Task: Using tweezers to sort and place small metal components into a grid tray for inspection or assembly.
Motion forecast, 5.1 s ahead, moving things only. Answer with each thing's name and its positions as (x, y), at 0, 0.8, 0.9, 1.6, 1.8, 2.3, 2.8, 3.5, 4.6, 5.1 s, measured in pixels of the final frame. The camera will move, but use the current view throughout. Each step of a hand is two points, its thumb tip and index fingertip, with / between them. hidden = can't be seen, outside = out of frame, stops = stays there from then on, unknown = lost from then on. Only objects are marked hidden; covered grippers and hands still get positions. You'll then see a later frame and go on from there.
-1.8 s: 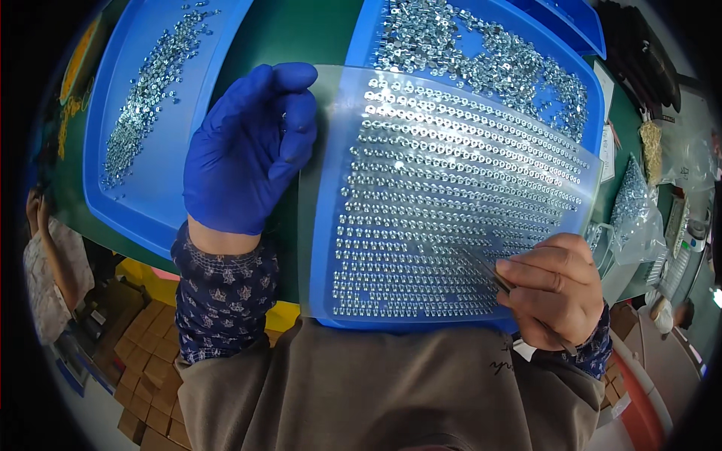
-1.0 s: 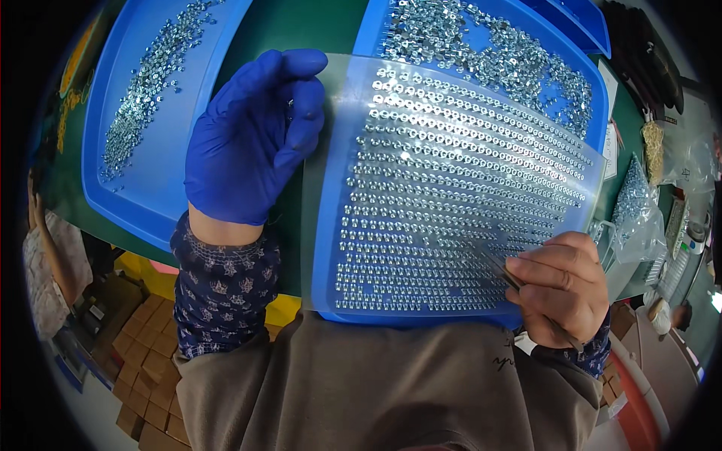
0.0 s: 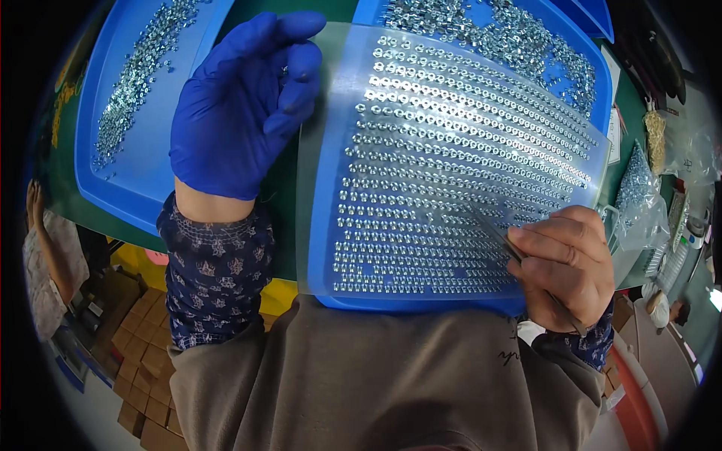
metal tweezers: (519, 255) (523, 333) (521, 331) (508, 303) (504, 285) (502, 265) (480, 244) (497, 279) (541, 251) (456, 254)
handful of small metal components: (284, 70) (358, 168) (345, 153) hidden hidden hidden hidden (351, 175) hidden hidden
left hand: (242, 33)/(315, 21) (322, 113)/(399, 166) (301, 87)/(387, 134) (241, 34)/(294, 27) (249, 31)/(299, 22) (246, 31)/(304, 26) (242, 30)/(304, 29) (337, 92)/(394, 150) (251, 27)/(309, 19) (254, 28)/(320, 22)
right hand: (518, 264)/(533, 267) (524, 351)/(547, 359) (530, 349)/(552, 358) (509, 314)/(530, 316) (509, 298)/(525, 298) (510, 281)/(519, 274) (492, 252)/(494, 252) (489, 294)/(544, 300) (539, 257)/(570, 252) (467, 258)/(468, 264)

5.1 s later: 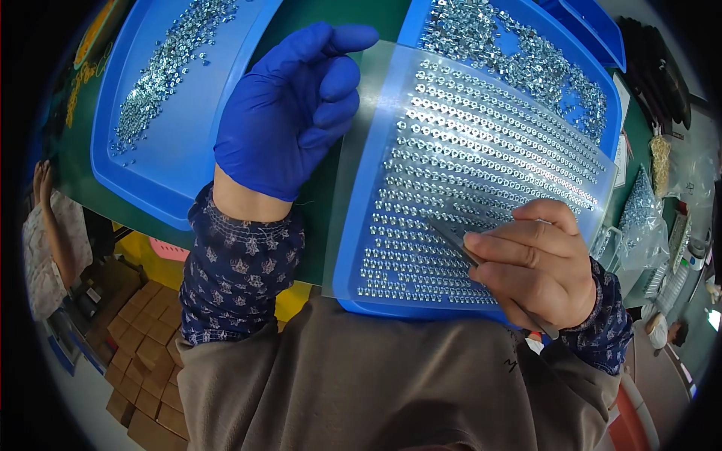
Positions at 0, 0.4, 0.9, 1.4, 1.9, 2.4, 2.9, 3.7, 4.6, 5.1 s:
metal tweezers: (478, 264) (489, 259) (497, 262) (520, 246) (491, 250) (611, 239) (642, 192) (642, 244) (637, 237) (502, 276)
handful of small metal components: hidden (339, 112) (352, 111) (328, 102) hidden hidden hidden hidden hidden hidden
left hand: (311, 33)/(372, 38) (323, 36)/(403, 67) (330, 38)/(415, 80) (307, 37)/(364, 55) (290, 34)/(345, 42) (301, 35)/(352, 38) (332, 40)/(362, 26) (330, 43)/(369, 29) (342, 40)/(373, 29) (334, 41)/(367, 32)
right hand: (487, 269)/(491, 272) (502, 270)/(506, 269) (499, 274)/(516, 278) (512, 261)/(542, 261) (498, 264)/(513, 263) (595, 238)/(616, 233) (648, 208)/(645, 194) (650, 256)/(652, 242) (642, 247)/(645, 241) (505, 284)/(516, 285)

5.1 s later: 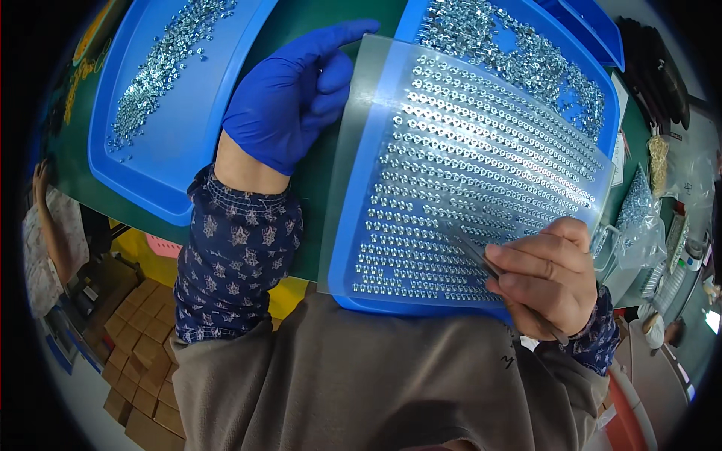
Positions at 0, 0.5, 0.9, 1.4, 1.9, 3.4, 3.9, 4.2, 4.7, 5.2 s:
metal tweezers: (498, 273) (485, 260) (519, 287) (603, 275) (566, 286) (562, 347) (566, 347) (560, 349) (562, 345) (607, 323)
handful of small metal components: hidden hidden (394, 204) (365, 111) (400, 162) (526, 333) (514, 329) (515, 334) (515, 326) (519, 329)
left hand: (329, 35)/(363, 28) (312, 28)/(354, 19) (425, 151)/(436, 180) (294, 20)/(418, 46) (329, 36)/(457, 102) (555, 306)/(552, 295) (534, 321)/(546, 286) (531, 325)/(549, 292) (537, 314)/(544, 285) (544, 292)/(551, 293)
right hand: (501, 281)/(511, 282) (494, 266)/(501, 268) (510, 302)/(554, 306) (585, 282)/(619, 280) (545, 293)/(584, 297) (550, 348)/(571, 352) (553, 349)/(576, 351) (547, 351)/(567, 355) (550, 346)/(571, 349) (604, 324)/(613, 331)

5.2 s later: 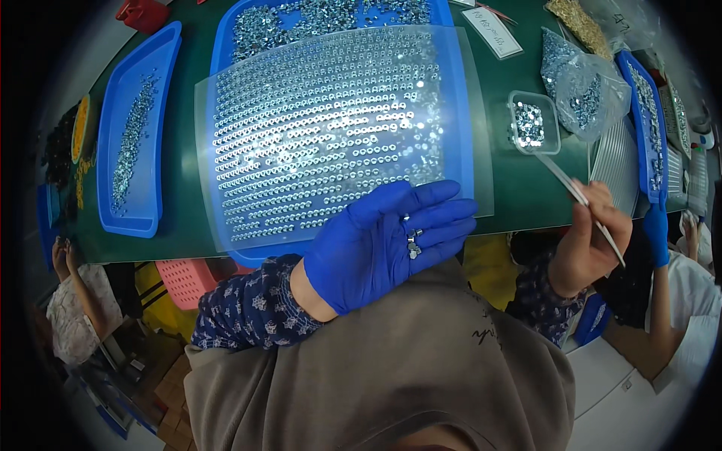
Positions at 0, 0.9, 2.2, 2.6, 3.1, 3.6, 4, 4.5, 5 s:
metal tweezers: (581, 200) (498, 274) (567, 230) (487, 274) (584, 180) (591, 183) (526, 264) (477, 277) (586, 181)
left hand: (400, 180)/(453, 191) (364, 169)/(444, 180) (383, 168)/(461, 192) (389, 178)/(461, 200) (397, 186)/(457, 193) (389, 253)/(450, 176) (369, 163)/(448, 179) (368, 162)/(450, 184) (382, 181)/(444, 172)
right hand: (577, 203)/(598, 206) (482, 283)/(509, 273) (578, 231)/(598, 231) (476, 283)/(498, 279) (575, 184)/(592, 188) (585, 181)/(599, 180) (517, 270)/(555, 264) (469, 280)/(487, 280) (581, 183)/(599, 187)

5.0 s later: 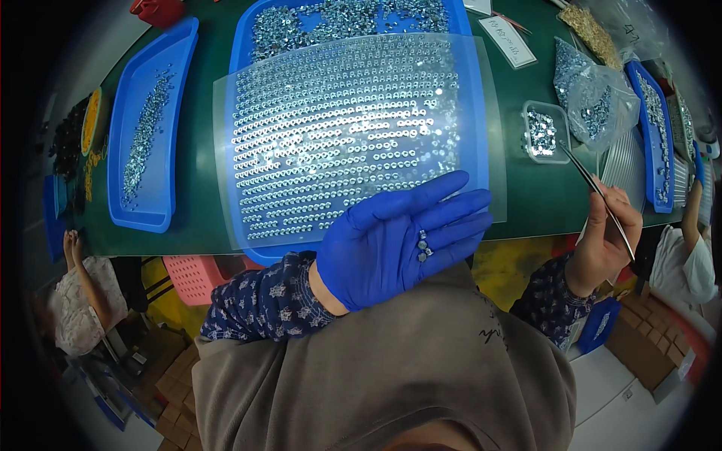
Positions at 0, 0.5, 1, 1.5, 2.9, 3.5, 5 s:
metal tweezers: (599, 194) (531, 273) (547, 266) (536, 260) (594, 190) (513, 261) (530, 266)
left hand: (409, 186)/(466, 179) (427, 198)/(474, 199) (423, 193)/(471, 206) unknown
right hand: (594, 196)/(611, 200) (524, 271)/(543, 274) (531, 272)/(554, 266) (525, 265)/(545, 261) (585, 187)/(601, 185) (503, 269)/(521, 259) (510, 273)/(537, 265)

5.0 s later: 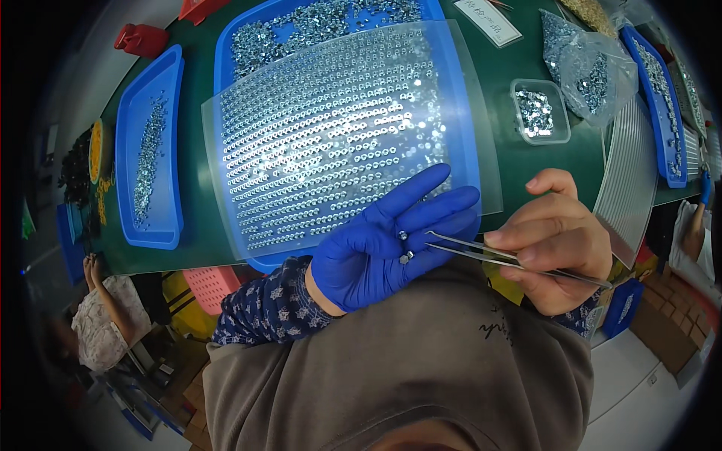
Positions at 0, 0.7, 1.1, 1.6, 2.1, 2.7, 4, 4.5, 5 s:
metal tweezers: (519, 260) (500, 259) (495, 258) (599, 158) (607, 205) (532, 269) (550, 266) (598, 233) (593, 254)
handful of small metal components: (405, 249) (403, 240) (408, 245) (416, 252) (423, 257) (439, 261) (466, 268) hidden hidden
small silver metal component: hidden hidden hidden hidden hidden hidden (480, 251) (549, 195) (545, 215)
left hand: (394, 259)/(439, 171) (375, 178)/(438, 172) (375, 173)/(441, 172) (372, 173)/(461, 185) (390, 175)/(475, 192) (397, 173)/(475, 188) (437, 183)/(498, 189) unknown
right hand: (500, 268)/(525, 260) (485, 269)/(504, 260) (481, 261)/(493, 259) (589, 152)/(596, 149) (603, 205)/(621, 205) (520, 277)/(544, 269) (542, 271)/(562, 267) (594, 233)/(609, 236) (585, 256)/(605, 258)

